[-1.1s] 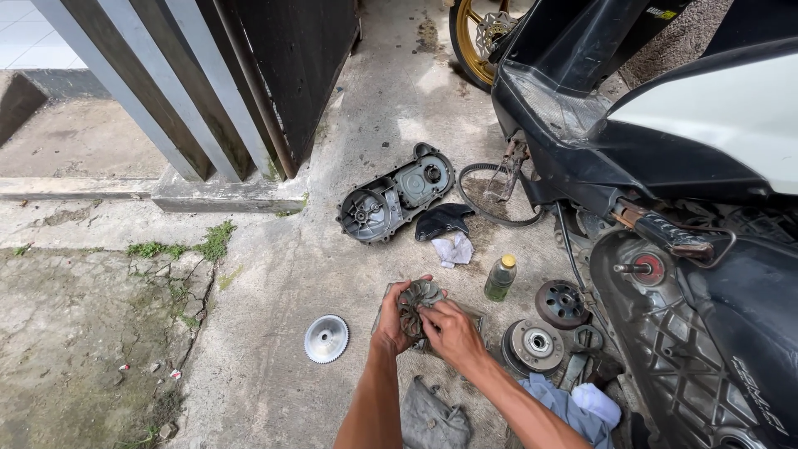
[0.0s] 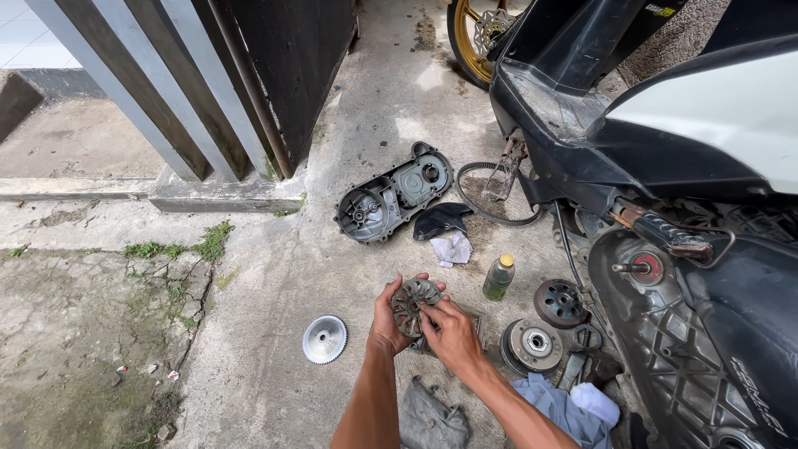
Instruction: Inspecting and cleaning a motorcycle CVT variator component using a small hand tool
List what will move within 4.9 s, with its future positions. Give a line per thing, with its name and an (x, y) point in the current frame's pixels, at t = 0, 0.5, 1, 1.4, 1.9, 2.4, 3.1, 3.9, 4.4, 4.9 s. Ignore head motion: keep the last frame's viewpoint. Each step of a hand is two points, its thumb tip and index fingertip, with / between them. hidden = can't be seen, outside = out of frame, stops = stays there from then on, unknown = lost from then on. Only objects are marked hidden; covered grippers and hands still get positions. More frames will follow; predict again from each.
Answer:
right hand: (425, 317)/(422, 306) (427, 314)/(427, 300) (414, 319)/(409, 313) (416, 317)/(410, 312) (425, 310)/(420, 305) (416, 320)/(410, 314) (428, 316)/(421, 303) (424, 319)/(419, 316) (424, 324)/(418, 323) (429, 321)/(423, 317)

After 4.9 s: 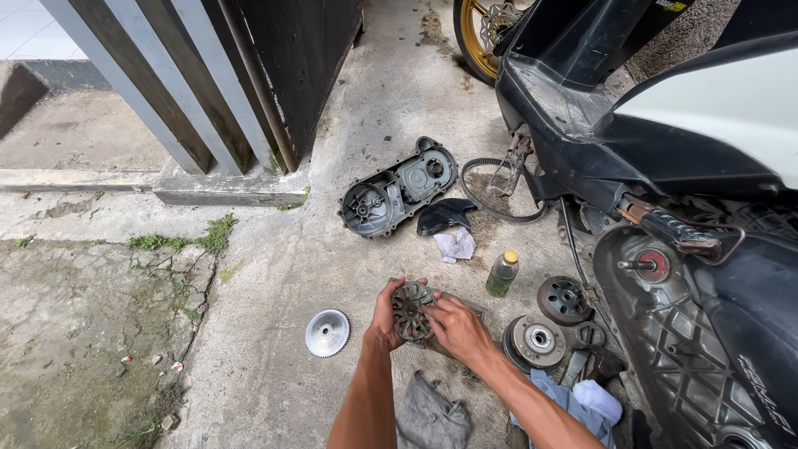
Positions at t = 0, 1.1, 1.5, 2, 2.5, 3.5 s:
right hand: (432, 317)/(427, 312) (433, 305)/(427, 298) (429, 311)/(423, 298) (431, 308)/(425, 295) (428, 305)/(425, 302) (436, 299)/(431, 295)

